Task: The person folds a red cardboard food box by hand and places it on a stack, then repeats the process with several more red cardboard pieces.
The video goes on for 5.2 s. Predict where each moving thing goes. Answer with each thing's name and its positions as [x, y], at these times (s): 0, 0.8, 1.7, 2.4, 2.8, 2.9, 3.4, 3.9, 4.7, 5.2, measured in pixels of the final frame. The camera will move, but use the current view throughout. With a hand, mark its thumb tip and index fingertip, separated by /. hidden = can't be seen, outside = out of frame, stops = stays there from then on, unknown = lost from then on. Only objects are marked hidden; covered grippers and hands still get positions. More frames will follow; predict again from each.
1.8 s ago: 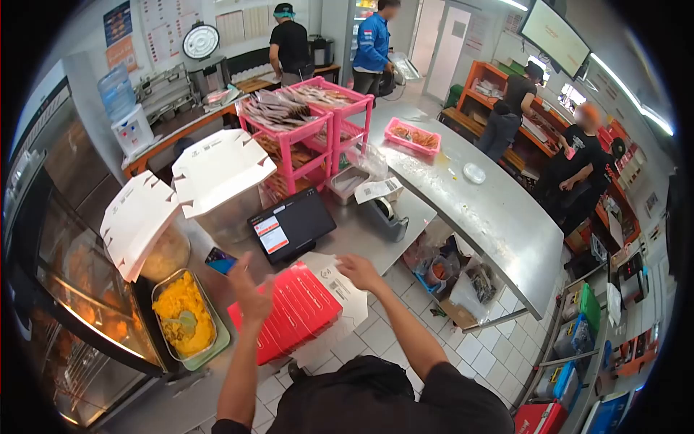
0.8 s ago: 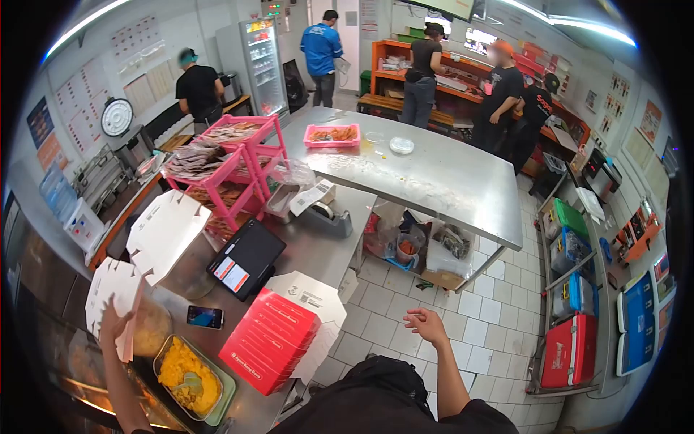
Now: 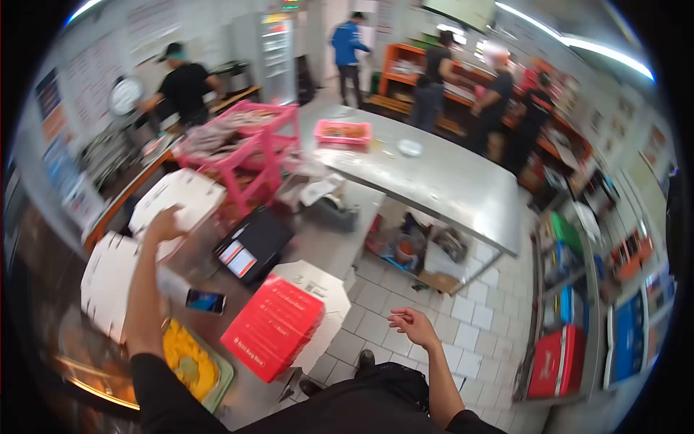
red cardboard food box with white inside: [177, 206] [191, 147] [331, 294] [347, 313] [338, 313] [351, 318] [343, 300] [389, 291] [406, 271] [398, 324]
left hand: [188, 238]/[180, 210] [218, 240]/[214, 241] [361, 308]/[350, 283] [371, 297]/[377, 293] [364, 318]/[378, 300] [361, 324]/[382, 301] [345, 308]/[363, 289] [378, 302]/[372, 283] [390, 315]/[391, 300] [334, 307]/[358, 292]
right hand: [397, 318]/[395, 313] [405, 308]/[418, 268] [398, 331]/[399, 301] [412, 341]/[408, 319] [436, 347]/[418, 326] [440, 346]/[421, 326] [413, 345]/[406, 319] [410, 328]/[413, 311] [409, 317]/[397, 315] [453, 300]/[453, 275]

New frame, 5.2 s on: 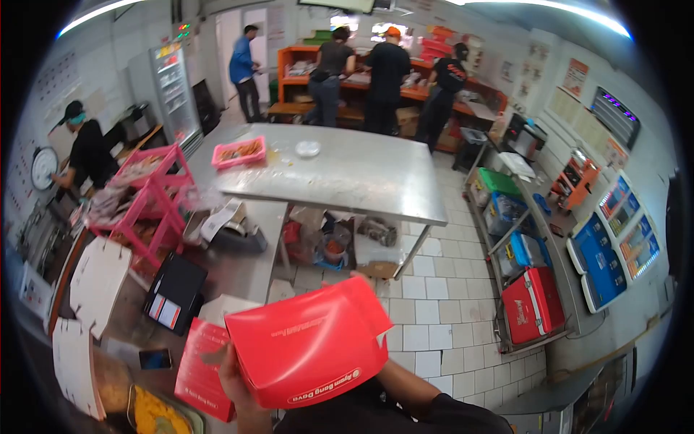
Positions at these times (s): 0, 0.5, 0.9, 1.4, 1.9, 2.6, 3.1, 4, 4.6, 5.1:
red cardboard food box with white inside: [309, 342] [253, 287] [272, 334] [269, 336] [251, 317] [272, 291] [277, 292] [255, 296] [228, 323] [230, 328]
left hand: [226, 346]/[246, 325] [241, 318]/[240, 307] [267, 326]/[255, 306] [249, 325]/[246, 308] [239, 314]/[234, 303] [255, 325]/[260, 328] [261, 322]/[270, 326] [239, 337]/[202, 325] unknown
right hand: [351, 308]/[348, 278] [289, 350]/[284, 343] [292, 368]/[277, 318] [289, 345]/[264, 313] [300, 316]/[291, 304] [290, 310]/[277, 304] [297, 313]/[280, 307] [270, 318]/[269, 307] [250, 337]/[233, 334] [262, 339]/[244, 336]

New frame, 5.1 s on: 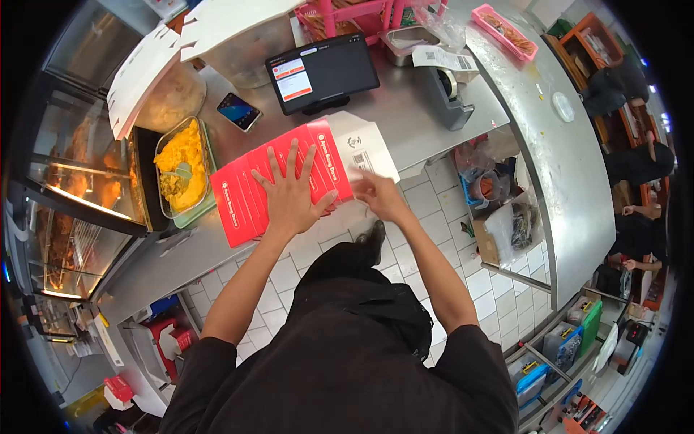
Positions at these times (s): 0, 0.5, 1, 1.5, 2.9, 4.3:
red cardboard food box with white inside: [239, 20] [239, 20] [239, 20] [239, 20] [387, 33] outside
left hand: [336, 193]/[311, 147] [310, 146]/[299, 124] [309, 145]/[298, 125] [310, 147]/[297, 125] [370, 207]/[384, 175] [496, 421]/[496, 420]
right hand: [357, 199]/[346, 180] [318, 123]/[303, 112] [314, 136]/[315, 131] [327, 125]/[327, 105] [409, 204]/[459, 134] outside/[474, 432]

